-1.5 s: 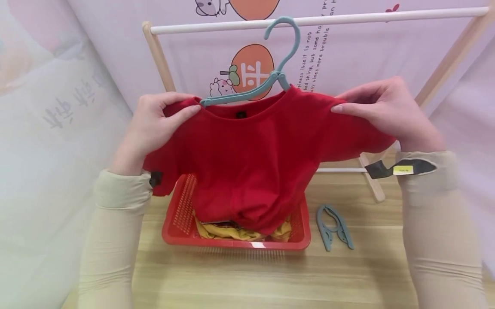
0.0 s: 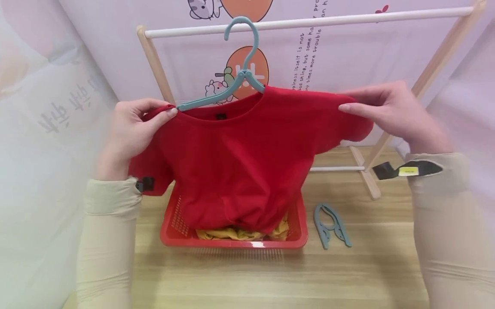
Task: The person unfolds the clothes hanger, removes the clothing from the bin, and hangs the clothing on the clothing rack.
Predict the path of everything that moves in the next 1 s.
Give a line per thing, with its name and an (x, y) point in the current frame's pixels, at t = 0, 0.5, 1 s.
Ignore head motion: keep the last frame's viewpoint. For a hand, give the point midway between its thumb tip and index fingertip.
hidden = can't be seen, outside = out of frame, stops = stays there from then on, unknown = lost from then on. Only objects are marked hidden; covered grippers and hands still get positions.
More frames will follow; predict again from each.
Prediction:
teal folding hanger: (244, 73) (255, 78) (248, 91)
left hand: (180, 109) (192, 110) (208, 117)

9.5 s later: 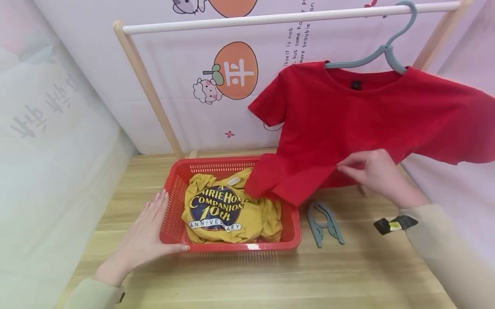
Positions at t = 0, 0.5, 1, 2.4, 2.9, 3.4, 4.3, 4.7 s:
red T-shirt: (350, 129) (366, 125) (370, 137) (372, 128) stops
right hand: (344, 169) (396, 126) (378, 173) (345, 122) (324, 139) (331, 155) (328, 217) (332, 219)

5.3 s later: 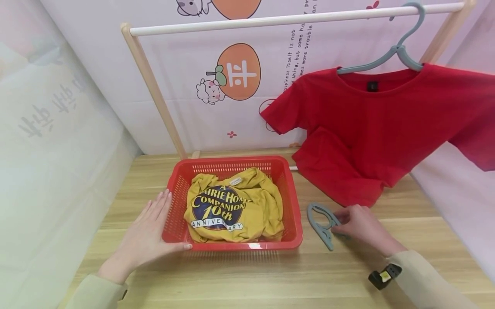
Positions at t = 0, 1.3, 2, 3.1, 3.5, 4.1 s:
teal folding hanger: (323, 223) (324, 204) (321, 179) (291, 162) (278, 165) (258, 173)
right hand: (336, 222) (341, 205) (336, 182) (305, 162) (293, 163) (272, 171)

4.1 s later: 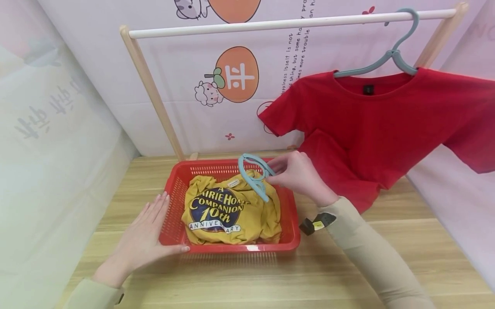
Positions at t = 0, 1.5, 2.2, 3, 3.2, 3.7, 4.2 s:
teal folding hanger: (256, 174) (247, 168) (246, 163) (240, 155) (240, 152) (242, 139) (241, 130)
left hand: (182, 220) (248, 175) (238, 166) (216, 147) (212, 144) (215, 144) (220, 149)
right hand: (270, 172) (260, 165) (261, 159) (282, 138) (283, 135) (292, 128) (289, 132)

